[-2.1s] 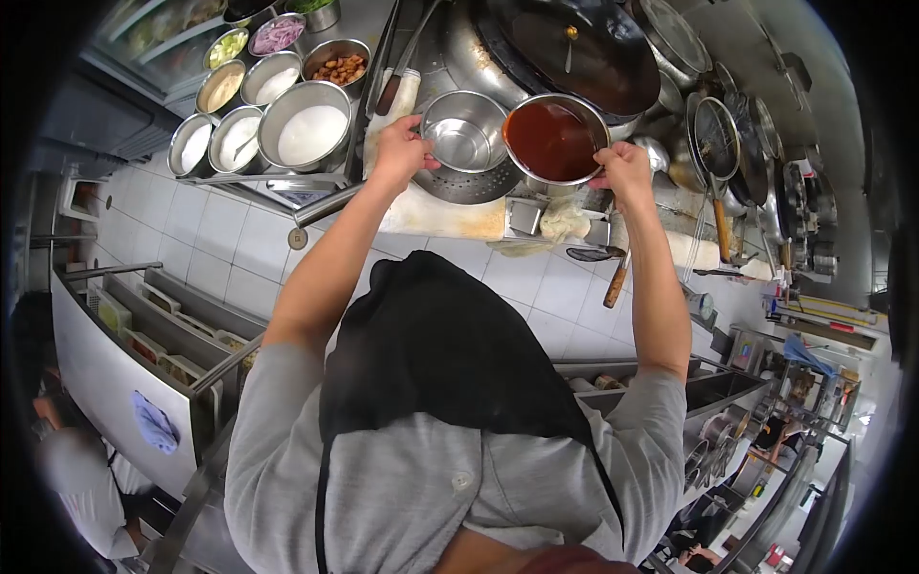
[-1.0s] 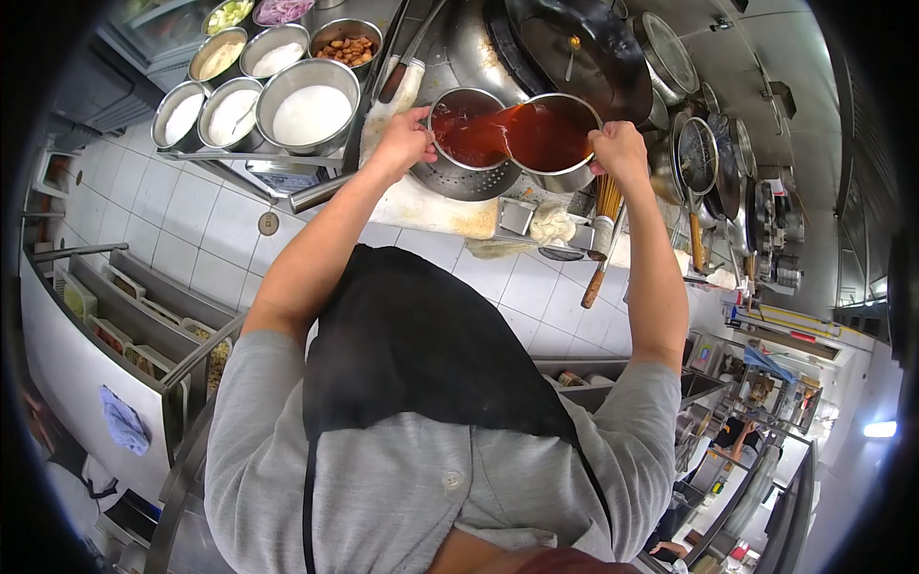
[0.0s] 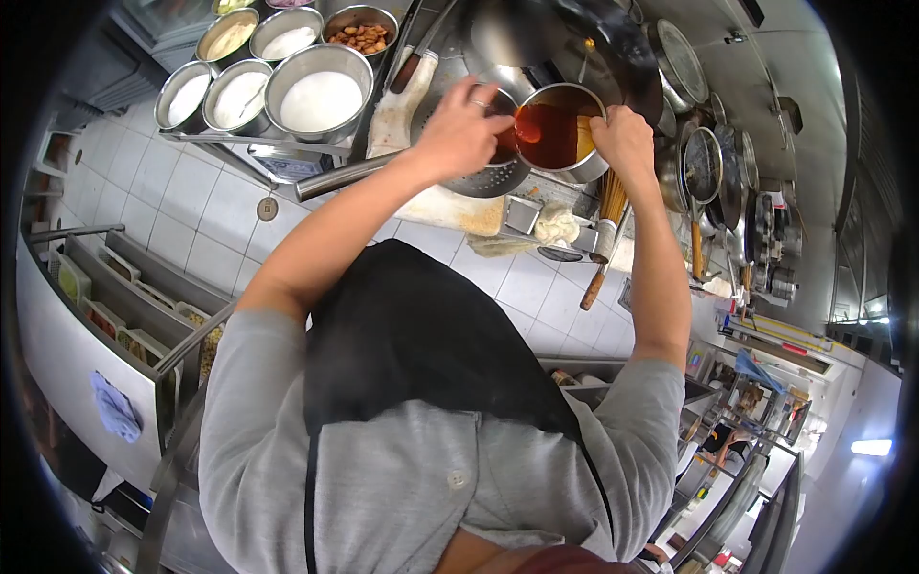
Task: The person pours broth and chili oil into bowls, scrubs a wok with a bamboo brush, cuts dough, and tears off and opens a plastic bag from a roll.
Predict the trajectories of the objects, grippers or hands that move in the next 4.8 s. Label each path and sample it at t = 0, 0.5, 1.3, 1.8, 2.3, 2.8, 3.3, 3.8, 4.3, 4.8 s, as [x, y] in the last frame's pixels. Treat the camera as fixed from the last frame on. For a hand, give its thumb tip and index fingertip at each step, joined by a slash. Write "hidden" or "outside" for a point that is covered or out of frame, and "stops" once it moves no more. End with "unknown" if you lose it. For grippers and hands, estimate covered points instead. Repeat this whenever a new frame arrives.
steel pot with oily orange interior: [561, 131] [563, 134] [542, 126] [530, 110] [542, 100] [561, 95] [558, 102] [557, 111] [603, 128] [679, 15]
small red food piece: [527, 129] [531, 140] hidden hidden hidden hidden [496, 108] [488, 103] [503, 92] [523, 55]
left hand: [490, 133]/[512, 116] [507, 137]/[524, 136] [514, 131]/[510, 124] [512, 127]/[511, 120] [502, 123]/[506, 113] [490, 122]/[496, 110] [481, 113]/[482, 106] [474, 107]/[474, 102] [483, 96]/[486, 90] [507, 64]/[519, 54]
right hand: [599, 119]/[609, 125] [599, 124]/[607, 128] [578, 104]/[582, 106] [562, 100]/[568, 97] [576, 89]/[583, 89] [568, 90]/[573, 93] [562, 99]/[570, 94] [603, 112]/[608, 119] [643, 162]/[635, 163] [703, 39]/[698, 39]

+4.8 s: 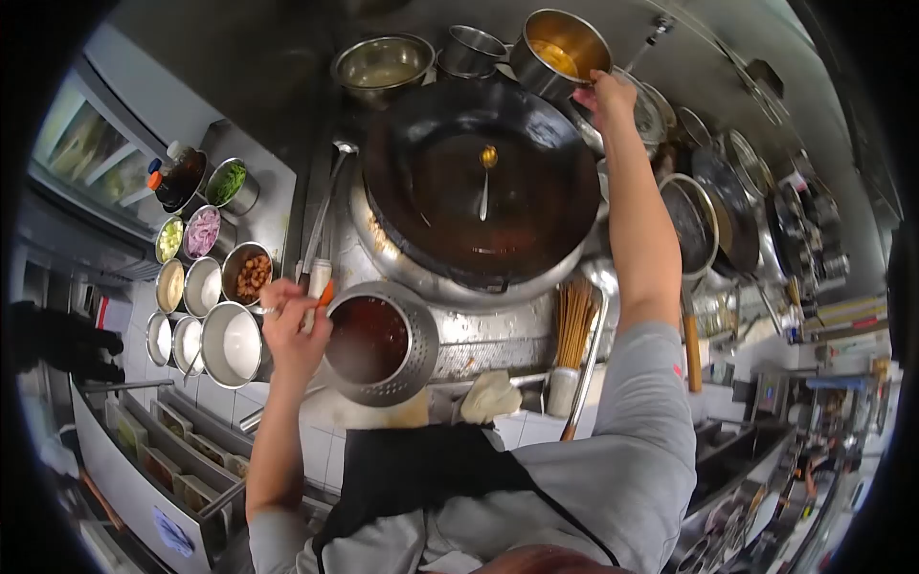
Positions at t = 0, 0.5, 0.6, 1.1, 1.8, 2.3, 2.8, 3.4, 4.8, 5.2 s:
steel pot with oily orange interior: [560, 55] [481, 28] [471, 49] [471, 49] [471, 49] [471, 49] [471, 49] [471, 49] hidden hidden
long steel ladle with wooden handle: [593, 344] [593, 344] [593, 344] [593, 344] [615, 399] [677, 396] [757, 203] [740, 149] [662, 343] [621, 347]
small red food piece: [326, 294] [323, 301] [331, 293] [356, 297] [482, 323] [601, 257] [735, 160] hidden hidden hidden
left hand: [316, 312]/[314, 303] [313, 324]/[313, 316] [320, 313]/[321, 304] [341, 312]/[343, 305] [464, 330]/[465, 327] [604, 246]/[599, 239] [563, 260]/[565, 232] [477, 276]/[456, 237] [518, 188]/[508, 184] [522, 172]/[520, 174]
right hand: [593, 71]/[590, 75] [508, 21]/[512, 29] [508, 15]/[510, 28] [600, 264]/[601, 285] [570, 465]/[572, 456] [687, 433]/[663, 415] [742, 207]/[738, 209] [713, 172]/[713, 168] [681, 384]/[652, 356] [611, 425]/[622, 377]

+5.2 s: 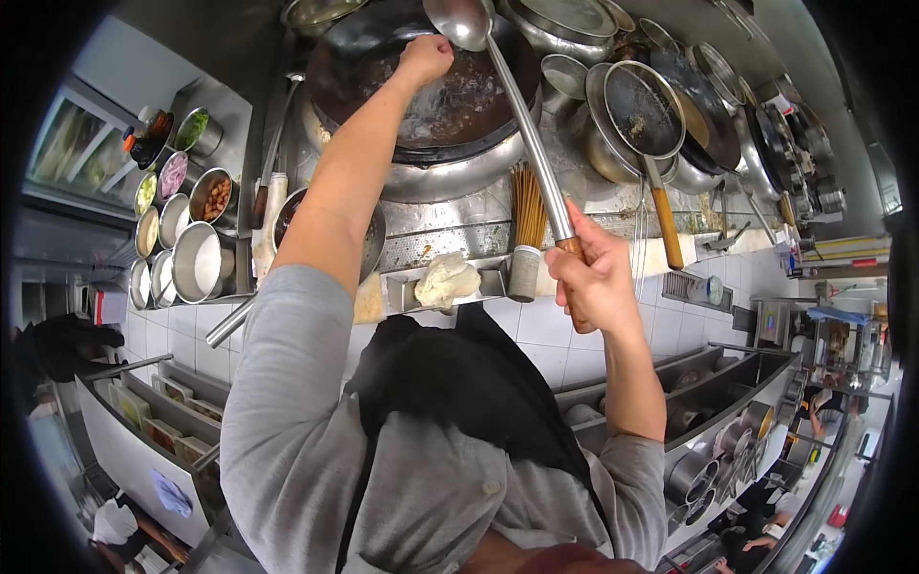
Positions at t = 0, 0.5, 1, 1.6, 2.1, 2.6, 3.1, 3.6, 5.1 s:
shiny steel pot: [292, 222] [292, 222] [292, 222] [308, 238] [321, 243] [587, 367] [681, 476] [672, 497] [664, 491]
long steel ladle with wooden handle: [528, 143] [589, 201] [552, 248] [551, 263] stops
left hand: [448, 54]/[448, 58] [361, 53]/[357, 41] [258, 181]/[260, 178] [240, 224]/[257, 223] [240, 217]/[256, 211] [385, 174]/[407, 169] [530, 210]/[537, 206] [561, 223]/[564, 219] [405, 347]/[410, 348]
right hand: [551, 256]/[558, 205] [548, 324]/[569, 293] [516, 304]/[529, 300] [343, 236]/[349, 239] [367, 249]/[365, 255] [601, 386]/[595, 393] [665, 495]/[663, 492] [655, 510]/[653, 511] [448, 323]/[445, 324]

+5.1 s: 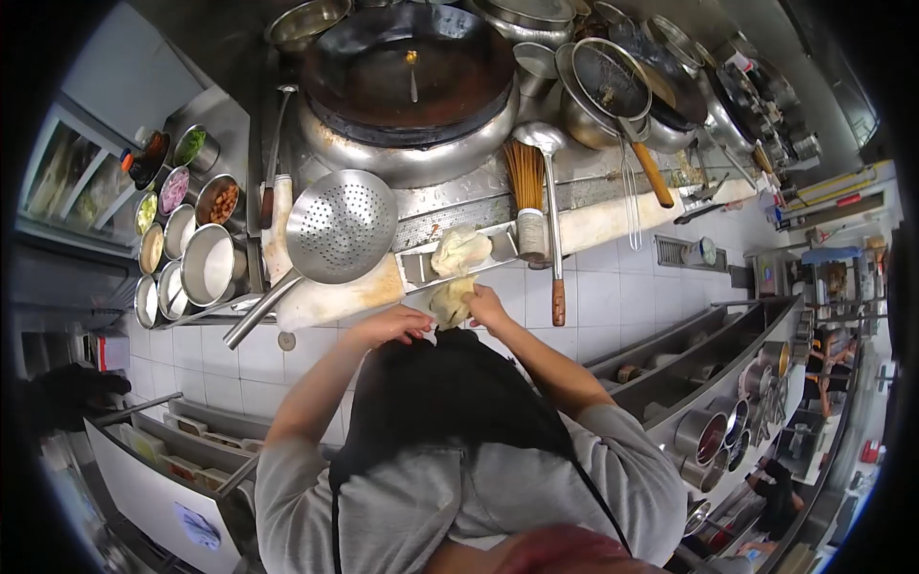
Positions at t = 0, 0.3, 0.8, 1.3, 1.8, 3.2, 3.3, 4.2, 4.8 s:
long steel ladle with wooden handle: [553, 222] [553, 222] [564, 204] [567, 211] outside [562, 186] [561, 192] [526, 196] [526, 196]
bamboo wok brush: [527, 198] [527, 198] [527, 198] [527, 198] [527, 198] [527, 198] [527, 198] [432, 84] [432, 73]
thin yellowish rag: [451, 303] [476, 302] [420, 303] [448, 292] [448, 292] hidden hidden hidden hidden
left hand: [428, 320]/[431, 324] [463, 300]/[466, 291] [389, 335]/[383, 333] [334, 371]/[334, 371] [327, 343]/[326, 341] [334, 328]/[332, 327] [338, 330]/[336, 326] [333, 354]/[334, 355] [342, 388]/[343, 390]
right hand: [465, 295]/[462, 298] [518, 285]/[516, 287] [576, 274]/[581, 257] [569, 281]/[575, 280] [498, 27]/[496, 4] [563, 264]/[577, 244] [565, 258]/[577, 244] [451, 98]/[450, 79] [449, 85]/[451, 65]

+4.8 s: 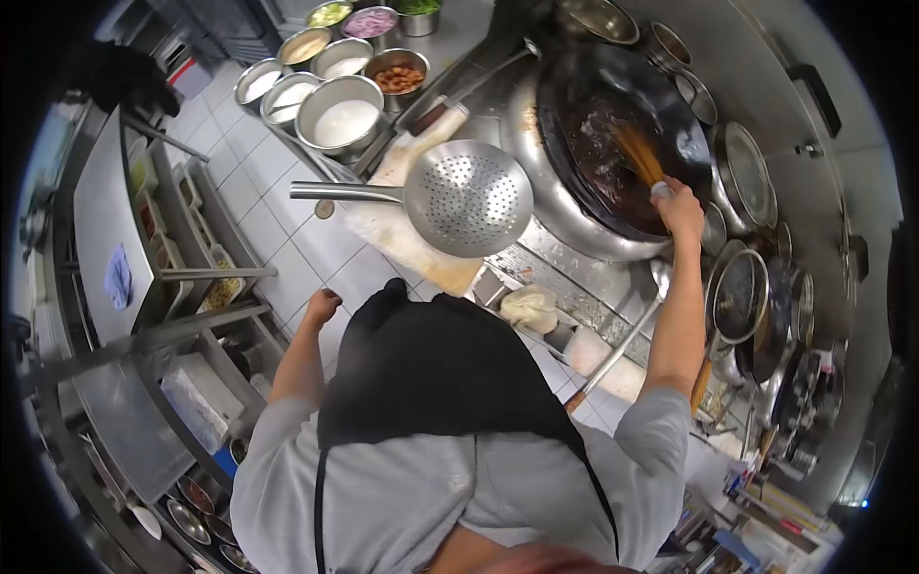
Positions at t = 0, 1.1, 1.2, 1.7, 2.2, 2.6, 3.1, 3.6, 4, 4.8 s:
bamboo wok brush: [646, 166] [659, 178] [632, 179] [608, 159] [646, 174] [619, 167] [662, 184] [642, 168] [654, 194] [610, 171]
small metal spoon: [633, 147] [633, 147] [633, 147] [633, 147] [633, 147] [633, 147] [633, 147] [633, 147] [633, 147] [589, 132]
left hand: [337, 301]/[336, 302] [342, 284]/[342, 285] [342, 282]/[343, 283] [342, 284]/[342, 283] [331, 298]/[330, 299] [345, 286]/[346, 284] [337, 295]/[337, 295] [340, 290]/[341, 289] [335, 297]/[336, 296] [540, 123]/[562, 104]
right hand: [653, 197]/[668, 183] [661, 204]/[672, 201] [640, 211]/[652, 205] [624, 191]/[634, 179] [651, 198]/[663, 195] [633, 199]/[644, 189] [676, 216]/[687, 207] [645, 199]/[657, 198] [675, 220]/[684, 211] [635, 212]/[643, 193]

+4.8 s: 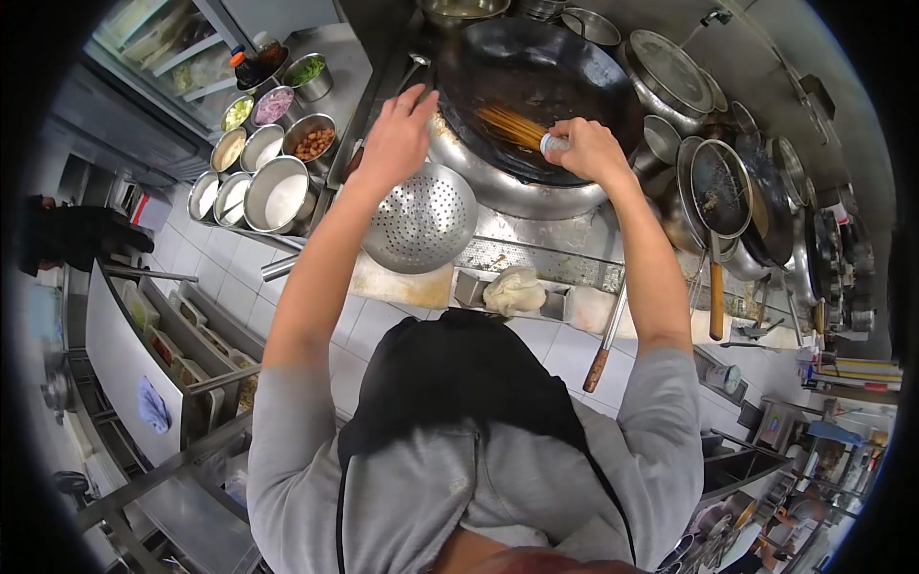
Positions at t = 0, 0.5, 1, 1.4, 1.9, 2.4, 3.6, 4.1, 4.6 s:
bamboo wok brush: [524, 132] [573, 132] [530, 131] [559, 127] [568, 133] [580, 134] [592, 146] [620, 127] [612, 260]
small metal spoon: [484, 103] [480, 108] [471, 106] [489, 104] [508, 102] [518, 104] [558, 120] [575, 95] [504, 108]
left hand: [425, 124]/[435, 97] [443, 104]/[441, 104] [450, 102]/[441, 107] [463, 94]/[462, 96] [470, 86]/[471, 87] [472, 92]/[474, 93] [490, 114]/[488, 104] [476, 89]/[483, 75] [425, 128]/[417, 113]
right hand: [555, 157]/[557, 135] [598, 160]/[606, 140] [559, 155]/[567, 139] [580, 153]/[588, 139] [589, 161]/[598, 146] [595, 155]/[602, 143] [611, 165]/[613, 152] [631, 169]/[639, 149] [604, 301]/[617, 298]

